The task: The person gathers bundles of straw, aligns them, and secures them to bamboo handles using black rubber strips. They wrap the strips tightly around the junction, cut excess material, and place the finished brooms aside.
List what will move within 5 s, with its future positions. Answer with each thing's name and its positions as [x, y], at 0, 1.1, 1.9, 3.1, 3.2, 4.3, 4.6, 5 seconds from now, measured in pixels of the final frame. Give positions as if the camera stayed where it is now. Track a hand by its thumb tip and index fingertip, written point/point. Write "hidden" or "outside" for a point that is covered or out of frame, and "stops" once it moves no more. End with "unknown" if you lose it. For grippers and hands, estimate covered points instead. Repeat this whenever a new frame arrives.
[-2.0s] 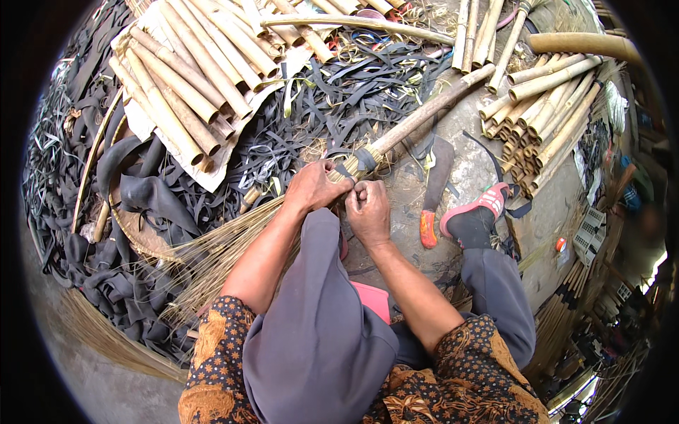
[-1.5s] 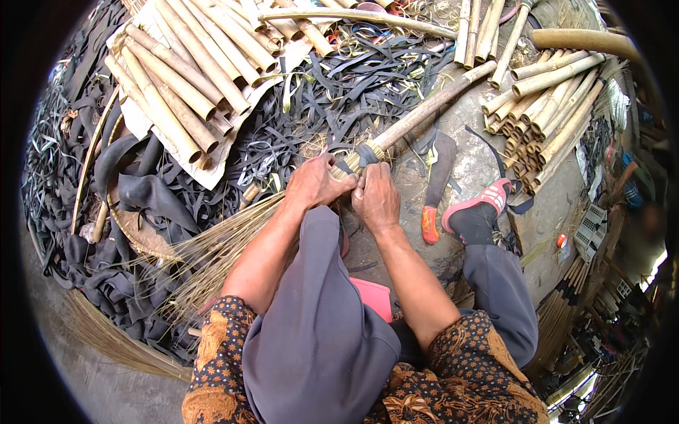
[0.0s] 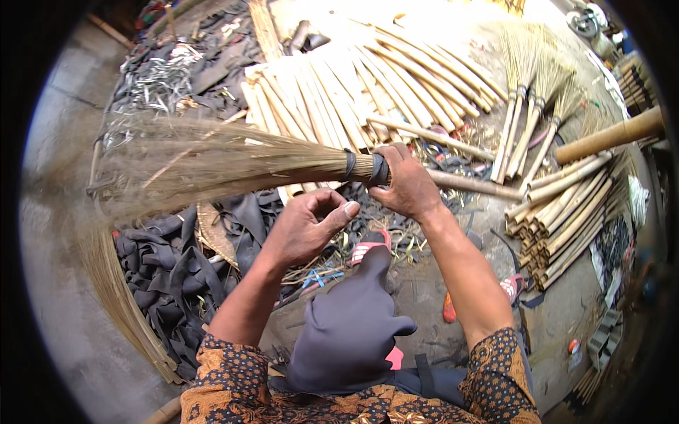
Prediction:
straw broom with bamboo handle: [355, 166] [519, 142] [580, 96] [570, 182] [570, 182] hidden hidden hidden
left hand: [355, 213]/[345, 215] [572, 280]/[565, 240] [501, 346]/[521, 311] [462, 246]/[469, 214] [452, 221]/[453, 195] [523, 280]/[516, 267] [521, 268]/[514, 251] [523, 270]/[514, 254]
right hand: [371, 186]/[379, 150] [438, 298]/[440, 294] [531, 161]/[540, 169] [486, 390]/[477, 390] [480, 382]/[472, 380] outside outside outside

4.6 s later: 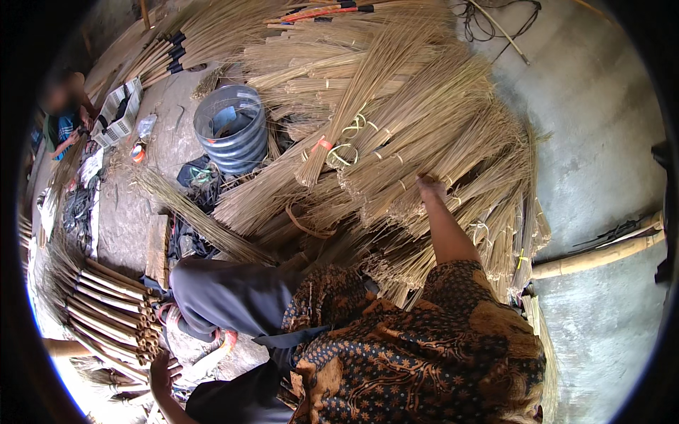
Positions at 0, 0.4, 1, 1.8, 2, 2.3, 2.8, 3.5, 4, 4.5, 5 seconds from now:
brown straw bundle: [458, 152] [469, 146] [444, 126] [435, 136] [433, 131] hidden hidden hidden hidden hidden hidden
straw bundle with pale green tie: [403, 109] [403, 109] [403, 109] [403, 109] [403, 109] [403, 109] [396, 108] [417, 98] [387, 141] stops
left hand: [163, 351]/[166, 351] [162, 345]/[166, 347] [160, 347]/[165, 349] [158, 344]/[163, 347] [157, 345]/[164, 348] [156, 348]/[163, 351] [156, 373]/[163, 374] [160, 380]/[164, 376] [156, 378]/[162, 379] [170, 407]/[173, 404] outside
right hand: [415, 178]/[436, 186] [446, 175]/[436, 175] [411, 150]/[424, 155] [409, 165]/[411, 169] [398, 166]/[413, 166] [382, 159]/[400, 151] [359, 130]/[372, 138] [388, 108]/[378, 112] [366, 122]/[380, 123] [295, 175]/[298, 158] [190, 238]/[184, 228]

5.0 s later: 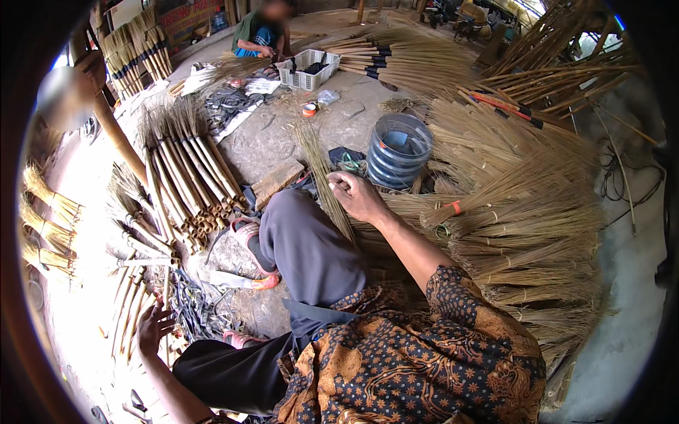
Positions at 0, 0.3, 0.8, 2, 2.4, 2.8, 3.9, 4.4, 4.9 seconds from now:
tan straw bundle: hidden hidden hidden [480, 156] [479, 152] [492, 129] [427, 111] hidden hidden
left hand: [157, 304]/[162, 303] [156, 312]/[164, 313] [154, 314]/[162, 317] [157, 340]/[160, 350] [155, 341]/[160, 349] [155, 320]/[162, 324] [167, 308]/[168, 309] [169, 304]/[168, 304] [182, 296]/[174, 297]
right hand: [333, 185]/[332, 177] [340, 199]/[338, 194] [357, 227]/[356, 224] [465, 149]/[466, 140] [465, 143]/[469, 133] [488, 130]/[501, 129] [409, 156]/[417, 159] [494, 123]/[503, 135] [361, 124]/[357, 126]

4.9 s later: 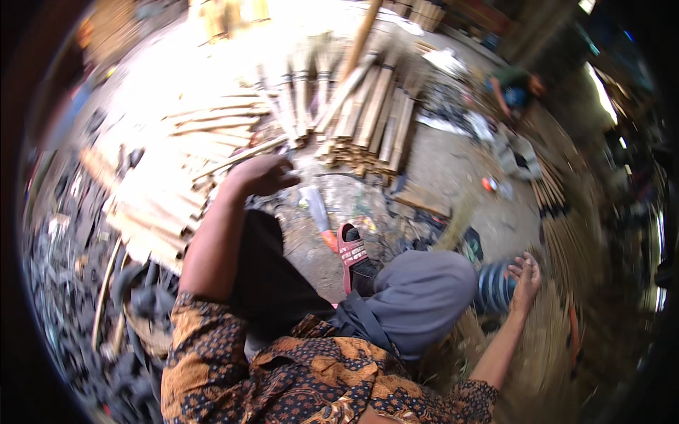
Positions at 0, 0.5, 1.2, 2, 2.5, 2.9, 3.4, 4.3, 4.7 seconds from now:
left hand: [296, 182]/[286, 171] [267, 197]/[252, 195] [193, 282]/[185, 284] [180, 328]/[175, 329] outside outside outside outside outside
right hand: [528, 258]/[522, 253] [284, 224]/[281, 211] [211, 265]/[209, 259] [203, 292]/[200, 287] [180, 298]/[184, 295] [192, 169]/[194, 165] [192, 201]/[199, 194] [167, 264]/[171, 258] [153, 276]/[154, 270]

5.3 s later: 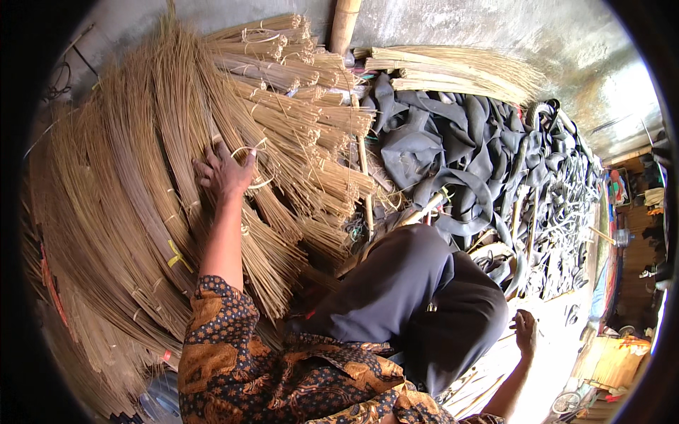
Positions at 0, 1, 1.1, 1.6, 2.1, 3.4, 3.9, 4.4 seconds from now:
golden brown straw bundle: [249, 29] [249, 29] [249, 29] [249, 29] [241, 33] outside [225, 57] [225, 57]
left hand: [252, 155]/[217, 141] [231, 184]/[213, 164] [231, 185]/[211, 167] [245, 170]/[220, 168] [251, 175]/[225, 169] [247, 171]/[221, 170] stops
right hand: [519, 313]/[517, 312] [385, 103]/[383, 99] [368, 89]/[366, 85] [290, 36]/[292, 26] [275, 33]/[274, 21] [368, 64]/[338, 69] [296, 58]/[297, 54] [291, 43]/[292, 31]

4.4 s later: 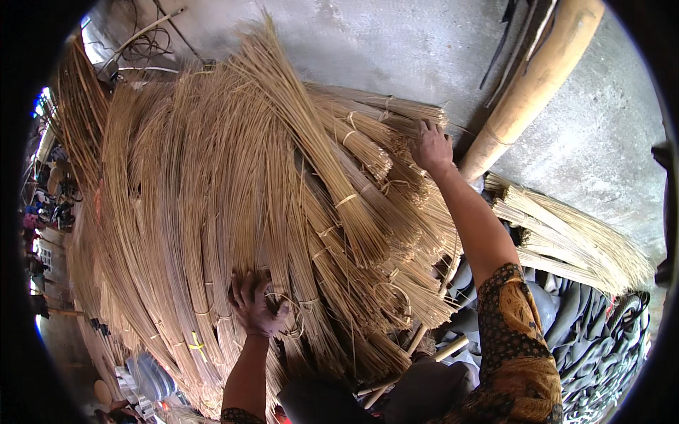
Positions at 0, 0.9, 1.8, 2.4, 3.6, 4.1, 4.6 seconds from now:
pale green straw bundle: [568, 271] [559, 270] [540, 286] [165, 265] [170, 203] [170, 203] hidden
pale green straw bundle: [578, 258] [578, 258] [578, 258] [578, 258] [572, 261] [585, 281] [162, 229]
left hand: [289, 300]/[266, 282] [278, 298]/[252, 274] [388, 335]/[355, 290] [222, 339]/[188, 332] [228, 330]/[193, 319] [226, 328]/[192, 315] [338, 333]/[314, 299]
right hand: [412, 141]/[420, 122] [529, 245]/[525, 260] [459, 305]/[472, 270] [450, 280]/[446, 261] [547, 245]/[542, 243] [561, 266]/[553, 261] [335, 386]/[324, 333]

